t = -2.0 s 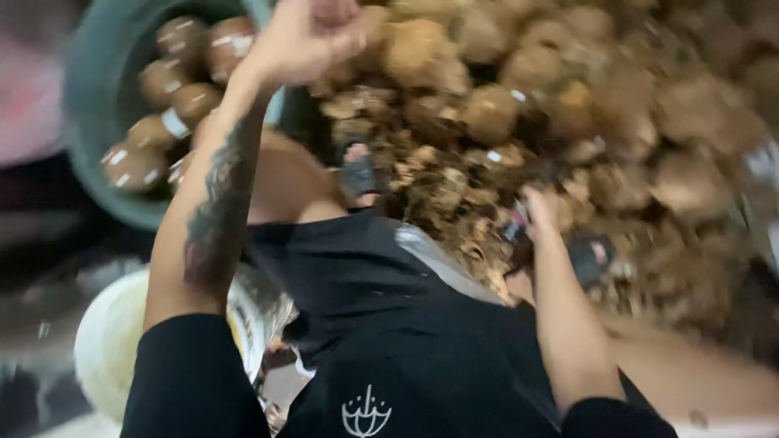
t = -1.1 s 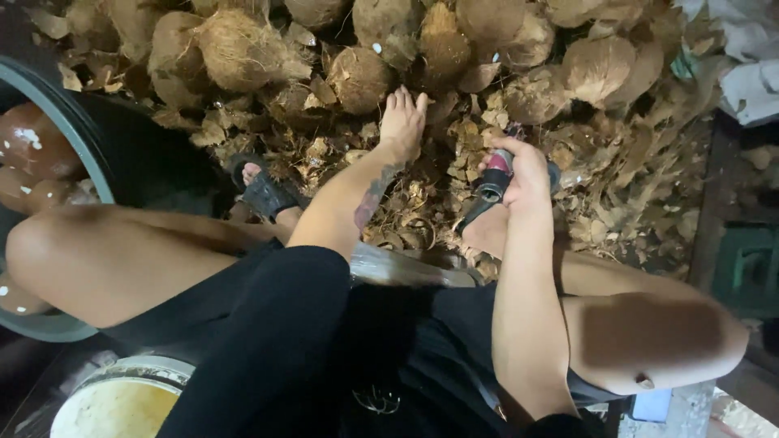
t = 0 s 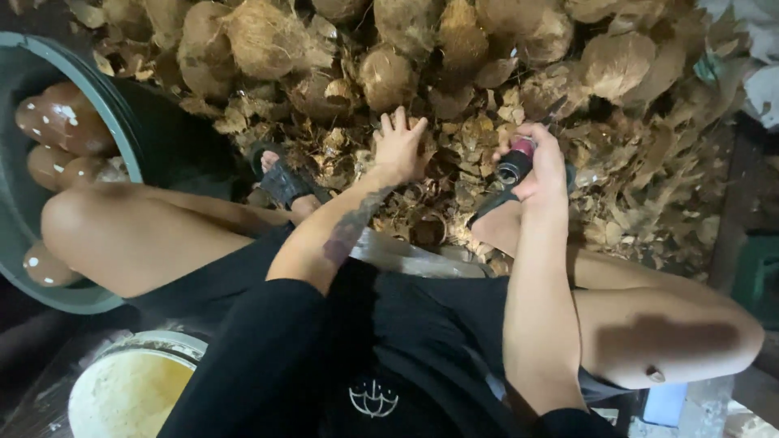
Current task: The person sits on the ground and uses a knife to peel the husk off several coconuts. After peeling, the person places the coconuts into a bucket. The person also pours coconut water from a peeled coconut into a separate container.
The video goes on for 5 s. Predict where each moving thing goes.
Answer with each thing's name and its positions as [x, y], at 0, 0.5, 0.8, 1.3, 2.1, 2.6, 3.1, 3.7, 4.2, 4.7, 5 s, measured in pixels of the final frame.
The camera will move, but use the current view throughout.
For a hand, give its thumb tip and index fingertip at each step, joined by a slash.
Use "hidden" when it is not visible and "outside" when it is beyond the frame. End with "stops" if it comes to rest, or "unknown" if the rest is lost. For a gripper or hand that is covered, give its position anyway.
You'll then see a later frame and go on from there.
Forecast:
machete with purple and black handle: [523, 146] [524, 100] [546, 245] [477, 154] [379, 199] [386, 191] [392, 189] [375, 195] [382, 191] [371, 176] [365, 188]
brown coconut: [411, 148] [340, 125] [341, 125] [332, 111] [340, 133] [337, 135] [339, 133] [342, 134] [339, 134] [334, 124] [339, 130]
left hand: [425, 164]/[424, 125] [309, 98]/[333, 90] [292, 110]/[341, 97] [251, 94]/[327, 71] [312, 112]/[338, 109] [302, 110]/[334, 108] [316, 118]/[326, 103] [321, 126]/[324, 99] [320, 127]/[319, 101] stops
right hand: [514, 129]/[514, 129] [467, 116]/[497, 96] [436, 213]/[466, 208] [423, 204]/[436, 202] [396, 257]/[396, 258] [396, 242]/[395, 242] [390, 239]/[388, 236] [381, 242]/[392, 266] [387, 236]/[389, 249] [381, 237]/[388, 221] [368, 245]/[370, 248]

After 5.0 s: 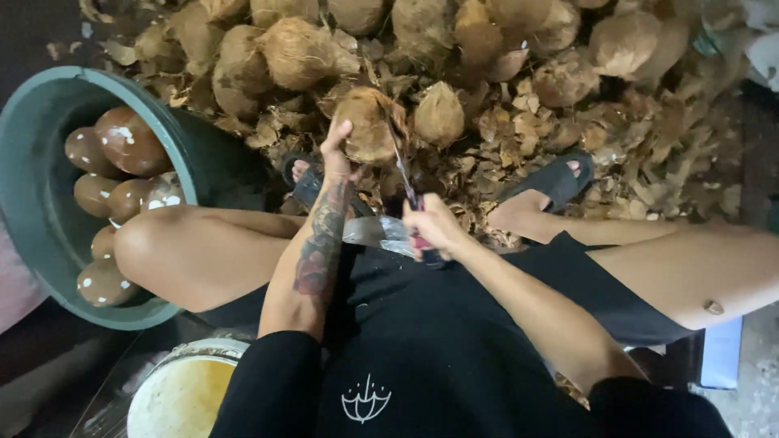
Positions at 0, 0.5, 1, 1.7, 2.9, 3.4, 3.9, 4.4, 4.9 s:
machete with purple and black handle: [403, 173] [417, 163] [518, 139] [597, 278] [433, 153] [438, 160] [445, 186] [406, 160] [543, 282]
brown coconut: [369, 125] [366, 123] [372, 141] [362, 137] [368, 128] [366, 134] [361, 126] [363, 125] [370, 133]
left hand: [350, 121]/[344, 97] [338, 95]/[363, 99] [343, 116]/[373, 118] [321, 114]/[351, 111] [343, 112]/[349, 106] [338, 118]/[360, 110] [329, 113]/[349, 101] [346, 110]/[342, 107] [350, 117]/[346, 115]
right hand: [409, 228]/[411, 231] [415, 216]/[416, 180] [441, 211]/[445, 222] [444, 223]/[439, 219] [425, 251]/[427, 255] [442, 212]/[448, 221] [439, 223]/[444, 231] [420, 211]/[430, 212] [430, 217]/[430, 222]

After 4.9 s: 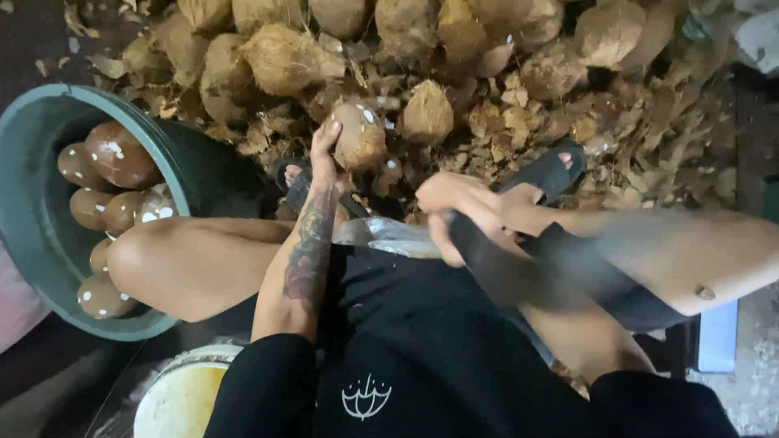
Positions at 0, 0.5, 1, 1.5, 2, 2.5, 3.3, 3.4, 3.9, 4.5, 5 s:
machete with purple and black handle: [536, 274] [547, 204] [458, 123] [418, 145] [438, 180] [425, 185] [444, 154] [465, 141] [431, 153] [431, 155] [432, 171]
brown coconut: [358, 135] [355, 131] [353, 131] [349, 140] [341, 141] [335, 142] [344, 130] [354, 128] [351, 132] [349, 130] [347, 123]
left hand: [336, 120]/[332, 119] [324, 113]/[342, 111] [320, 112]/[349, 114] [307, 119]/[344, 120] [319, 116]/[330, 107] [291, 113]/[328, 111] [314, 117]/[342, 111] [320, 120]/[344, 114] [311, 123]/[345, 114] [311, 119]/[338, 113] [306, 112]/[338, 107]
right hand: [420, 216]/[420, 221] [427, 207]/[422, 220] [432, 203]/[435, 214] [423, 213]/[432, 226] [436, 219]/[444, 227] [424, 218]/[428, 225] [435, 216]/[442, 234] [441, 214]/[444, 236] [428, 203]/[441, 226] [435, 210]/[443, 226] [431, 216]/[433, 226]

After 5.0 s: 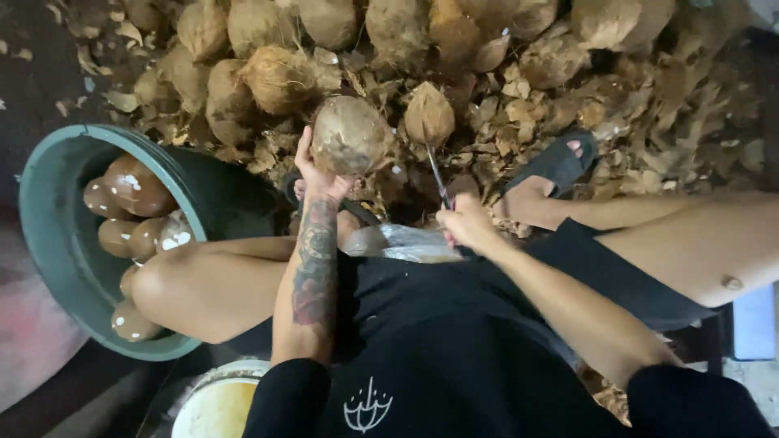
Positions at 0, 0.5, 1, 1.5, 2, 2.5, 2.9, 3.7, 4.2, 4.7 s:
machete with purple and black handle: [437, 174] [435, 185] [417, 187] [395, 180] [470, 239] [443, 151] [441, 180] [477, 135] [421, 157] [457, 181]
brown coconut: [349, 135] [348, 141] [348, 140] [341, 136] [351, 140] [367, 138] [348, 135] [361, 147] [353, 146] [348, 146]
left hand: [309, 129]/[340, 120] [309, 129]/[338, 122] [310, 131]/[341, 122] [306, 132]/[334, 125] [315, 128]/[340, 122] [328, 124]/[347, 111] [305, 127]/[344, 117] [319, 127]/[363, 124] [298, 133]/[344, 122] [300, 128]/[337, 122]
right hand: [441, 219]/[443, 229] [439, 225]/[442, 229] [424, 230]/[434, 240] [420, 228]/[423, 200] [430, 230]/[431, 226] [432, 225]/[444, 225] [441, 226]/[443, 230] [431, 215]/[437, 222] [439, 221]/[449, 222] [449, 227]/[458, 239]

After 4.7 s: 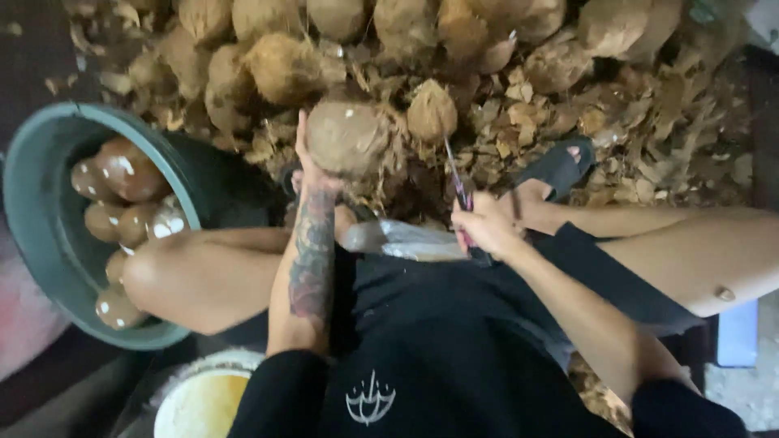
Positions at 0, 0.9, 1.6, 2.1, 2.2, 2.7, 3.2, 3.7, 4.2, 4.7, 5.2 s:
machete with purple and black handle: [456, 176] [411, 164] [405, 168] [538, 279] [402, 163] [528, 283] [517, 148] [453, 127] [436, 164] [431, 185] [395, 161]
brown coconut: [347, 137] [345, 140] [364, 135] [365, 138] [364, 131] [354, 137] [354, 146] [352, 119] [360, 125] [357, 132] [353, 134]
left hand: [300, 117]/[336, 113] [305, 124]/[337, 114] [330, 128]/[353, 120] [338, 121]/[357, 119] [336, 118]/[355, 115] [325, 117]/[346, 117] [322, 124]/[352, 121] [298, 107]/[340, 96] [319, 107]/[354, 103] [327, 114]/[349, 112] [321, 124]/[342, 119]
right hand: [447, 223]/[456, 235] [431, 225]/[435, 210] [423, 222]/[430, 229] [431, 228]/[437, 231] [420, 219]/[432, 225] [399, 194]/[408, 201] [438, 215]/[450, 195] [442, 198]/[455, 212] [437, 216]/[441, 226] [428, 226]/[435, 234] [416, 221]/[429, 221]

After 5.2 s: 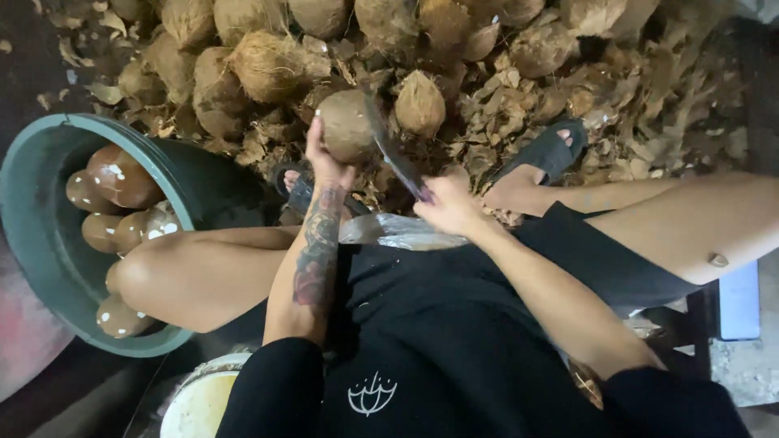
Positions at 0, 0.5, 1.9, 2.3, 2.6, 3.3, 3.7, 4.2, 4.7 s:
machete with purple and black handle: [392, 152] [504, 261] [411, 174] [502, 214] [437, 174] [431, 150] [392, 164] [503, 241] [493, 132]
brown coconut: [348, 127] [357, 134] [363, 131] [360, 134] [356, 131] [348, 125] [345, 131] [342, 144] [349, 136]
left hand: [316, 117]/[338, 112] [325, 111]/[354, 109] [326, 121]/[347, 111] [332, 114]/[357, 117] [325, 116]/[349, 114] [301, 106]/[335, 96] [308, 115]/[336, 108] [311, 117]/[339, 115] [319, 117]/[342, 114]
right hand: [415, 212]/[428, 211] [431, 203]/[436, 207] [423, 213]/[424, 216] [427, 197]/[432, 209] [433, 209]/[441, 221] [434, 202]/[437, 209] [416, 214]/[420, 200] [426, 210]/[431, 205] [408, 206]/[423, 222]

